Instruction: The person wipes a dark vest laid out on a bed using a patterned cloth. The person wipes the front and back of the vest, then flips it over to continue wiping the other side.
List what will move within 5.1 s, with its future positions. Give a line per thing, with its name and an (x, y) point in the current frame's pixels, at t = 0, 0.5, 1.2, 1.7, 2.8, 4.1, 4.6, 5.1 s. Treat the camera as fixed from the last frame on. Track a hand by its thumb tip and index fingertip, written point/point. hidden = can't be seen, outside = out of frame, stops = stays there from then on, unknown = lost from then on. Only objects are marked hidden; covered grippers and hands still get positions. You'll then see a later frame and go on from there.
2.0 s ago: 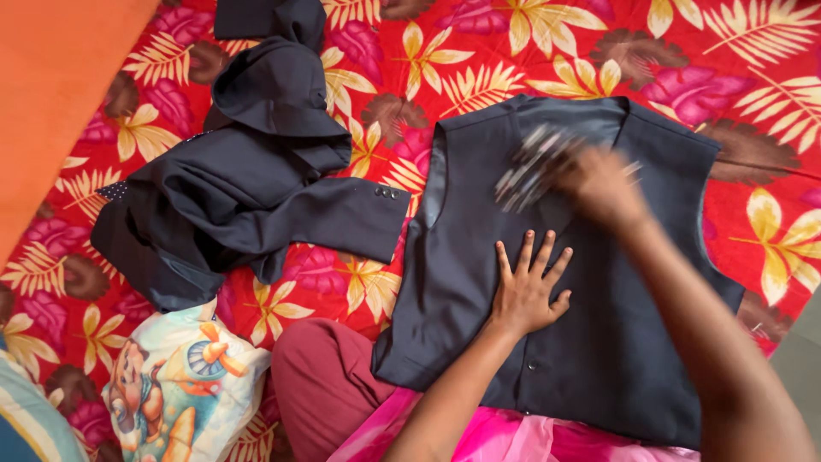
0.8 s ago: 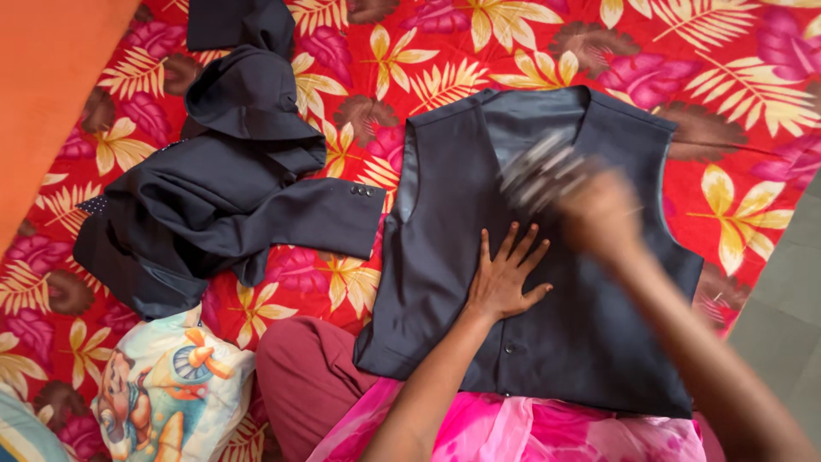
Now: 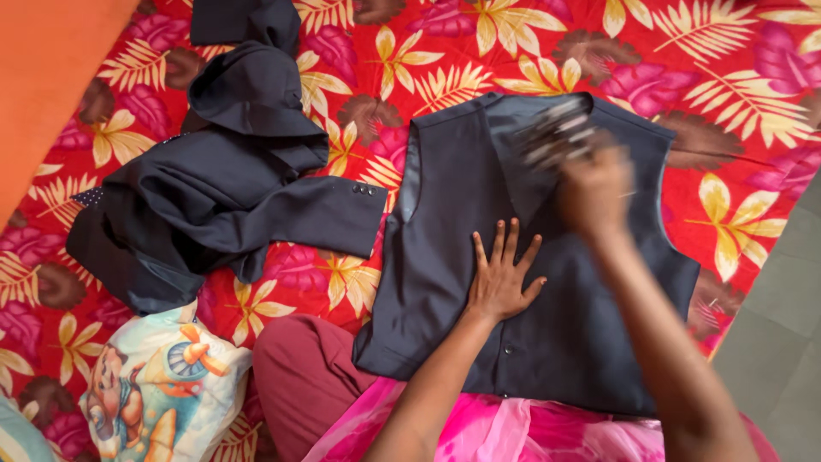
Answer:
black patterned cloth: (558, 135) (627, 142) (461, 225) (358, 210) (500, 228) (479, 174) (486, 157) (470, 125)
left hand: (544, 279)/(537, 233) (542, 282)/(536, 240) (466, 258)/(453, 223) (357, 237)/(340, 211) (493, 261)/(490, 231) (445, 199)/(469, 177) (504, 198)/(488, 174) (455, 144)/(475, 129)
right hand: (574, 173)/(561, 157) (630, 176)/(638, 148) (480, 233)/(487, 201) (485, 229)/(495, 197) (495, 231)/(503, 202) (490, 227)/(500, 199) (494, 227)/(505, 198) (492, 223)/(499, 191)

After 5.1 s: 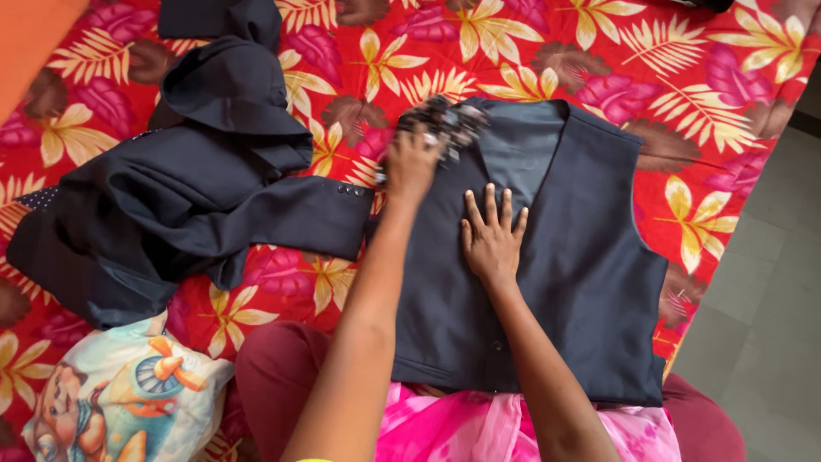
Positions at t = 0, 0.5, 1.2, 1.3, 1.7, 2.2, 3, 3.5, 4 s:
black patterned cloth: (439, 131) (520, 191) (497, 125) (518, 182) (454, 137) (467, 213) (414, 210) (458, 252) (413, 326)
left hand: (425, 149)/(444, 135) (498, 202)/(525, 193) (480, 157)/(490, 146) (494, 201)/(521, 185) (431, 184)/(442, 140) (457, 246)/(470, 224) (406, 254)/(403, 211) (413, 231)/(410, 215) (438, 223)/(419, 216)
right hand: (464, 224)/(469, 193) (464, 228)/(474, 202) (466, 227)/(471, 204) (465, 227)/(474, 199) (467, 218)/(472, 188) (469, 226)/(474, 198) (452, 217)/(461, 190) (470, 257)/(473, 223) (352, 330)/(343, 314)

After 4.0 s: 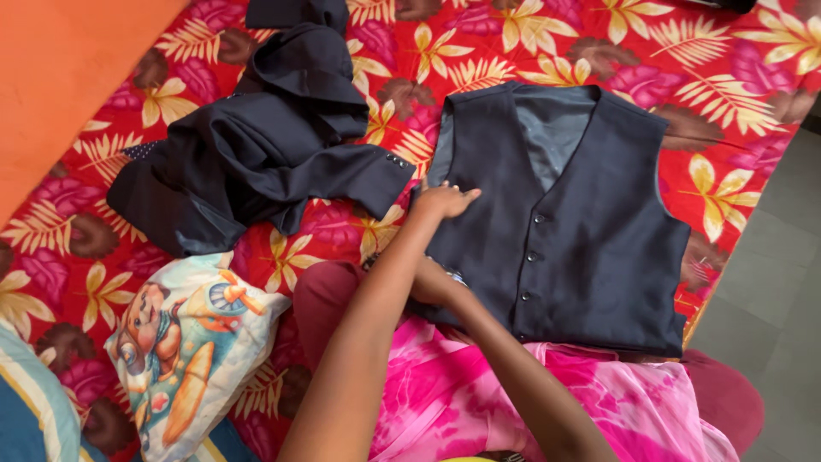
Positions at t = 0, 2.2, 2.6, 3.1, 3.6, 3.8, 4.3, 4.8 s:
black patterned cloth: (452, 278) (616, 235) (598, 249) (726, 283) (553, 255) (589, 262) (541, 236) (702, 240)
left hand: (478, 192)/(459, 189) (543, 257)/(537, 227) (539, 263)/(535, 230) (539, 263)/(536, 231) (538, 285)/(533, 248) (538, 281)/(535, 249) (540, 273)/(534, 239) (541, 271)/(525, 235)
right hand: (397, 277)/(388, 263) (615, 243)/(612, 228) (609, 256)/(606, 238) (730, 293)/(742, 272) (547, 279)/(547, 250) (599, 271)/(599, 255) (550, 261)/(543, 245) (705, 236)/(709, 220)

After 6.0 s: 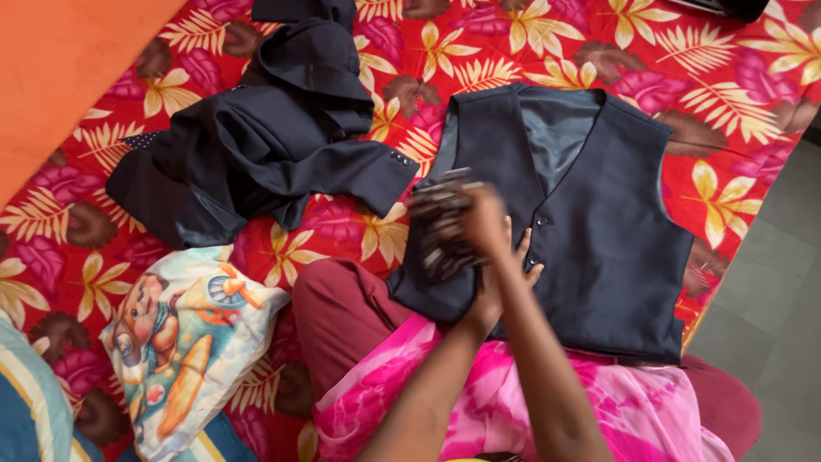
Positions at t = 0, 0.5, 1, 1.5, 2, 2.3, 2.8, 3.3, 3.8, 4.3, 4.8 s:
black patterned cloth: (443, 221) (401, 226) (496, 209) (380, 250) (507, 201) (507, 193) (429, 201) (419, 209) (485, 189) (426, 191) (494, 177)
left hand: (538, 267)/(527, 230) (540, 270)/(528, 233) (541, 271)/(522, 235) (544, 272)/(532, 235) (490, 238)/(468, 211) (486, 241)/(465, 206) (489, 233)/(463, 200) (494, 234)/(482, 203) (498, 229)/(485, 195) (493, 231)/(483, 199) (495, 232)/(485, 202)
right hand: (472, 213)/(457, 187) (408, 251)/(401, 238) (489, 220)/(504, 188) (407, 263)/(389, 249) (524, 209)/(527, 180) (482, 211)/(500, 187) (453, 214)/(441, 183) (407, 228)/(407, 210) (494, 196)/(492, 165) (417, 209)/(409, 195) (493, 195)/(495, 158)

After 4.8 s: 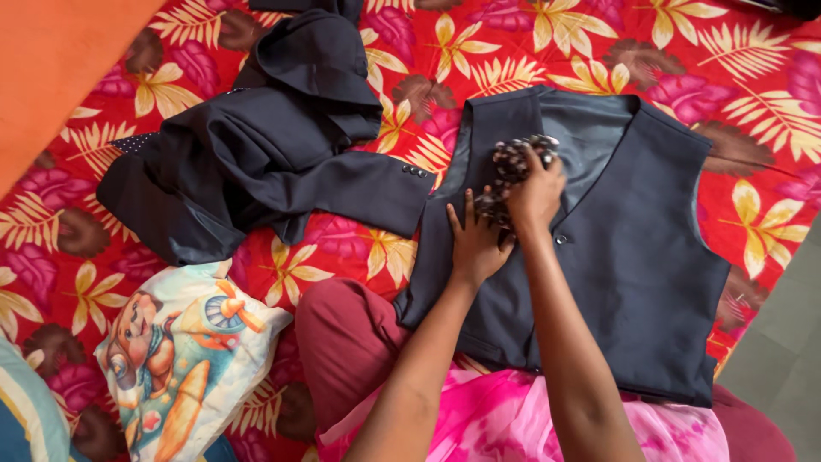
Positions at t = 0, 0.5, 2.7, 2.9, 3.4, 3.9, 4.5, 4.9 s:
black patterned cloth: (516, 173) (468, 202) outside outside (661, 348) (696, 301) (530, 242) (770, 305)
dark navy vest: (567, 249) (567, 249) (788, 25) (696, 137) (609, 187) stops
left hand: (513, 232)/(503, 199) (506, 230)/(490, 195) outside (482, 141)/(513, 153) (469, 275)/(471, 273) (508, 261)/(506, 231) (507, 261)/(505, 236) (508, 260)/(507, 229)
right hand: (513, 192)/(518, 152) (507, 196)/(492, 167) outside outside (679, 356)/(682, 313) (733, 329)/(774, 282) (546, 248)/(543, 237) (784, 303)/(782, 294)

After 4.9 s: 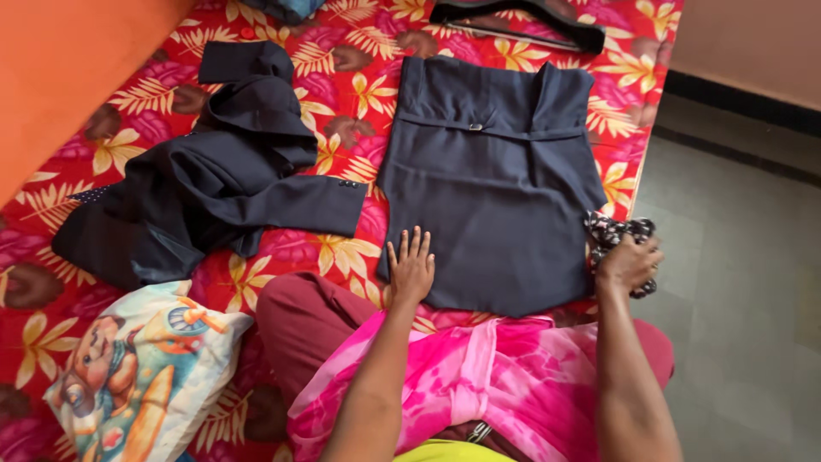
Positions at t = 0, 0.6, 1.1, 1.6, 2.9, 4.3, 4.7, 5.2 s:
black patterned cloth: (618, 244) (453, 243) (595, 236) (411, 241) (512, 195) (542, 133) (467, 188) (584, 182)
left hand: (431, 256)/(425, 231) (435, 264)/(426, 240) (442, 257)/(433, 235) (441, 265)/(436, 250) (452, 225)/(442, 198) (444, 200)/(434, 176) (445, 201)/(435, 177) (428, 215)/(414, 196)
right hand: (624, 239)/(623, 235) (461, 265)/(461, 250) (582, 240)/(591, 227) (430, 258)/(416, 242) (520, 195)/(525, 194) (541, 151)/(537, 149) (482, 198)/(478, 197) (580, 195)/(580, 184)

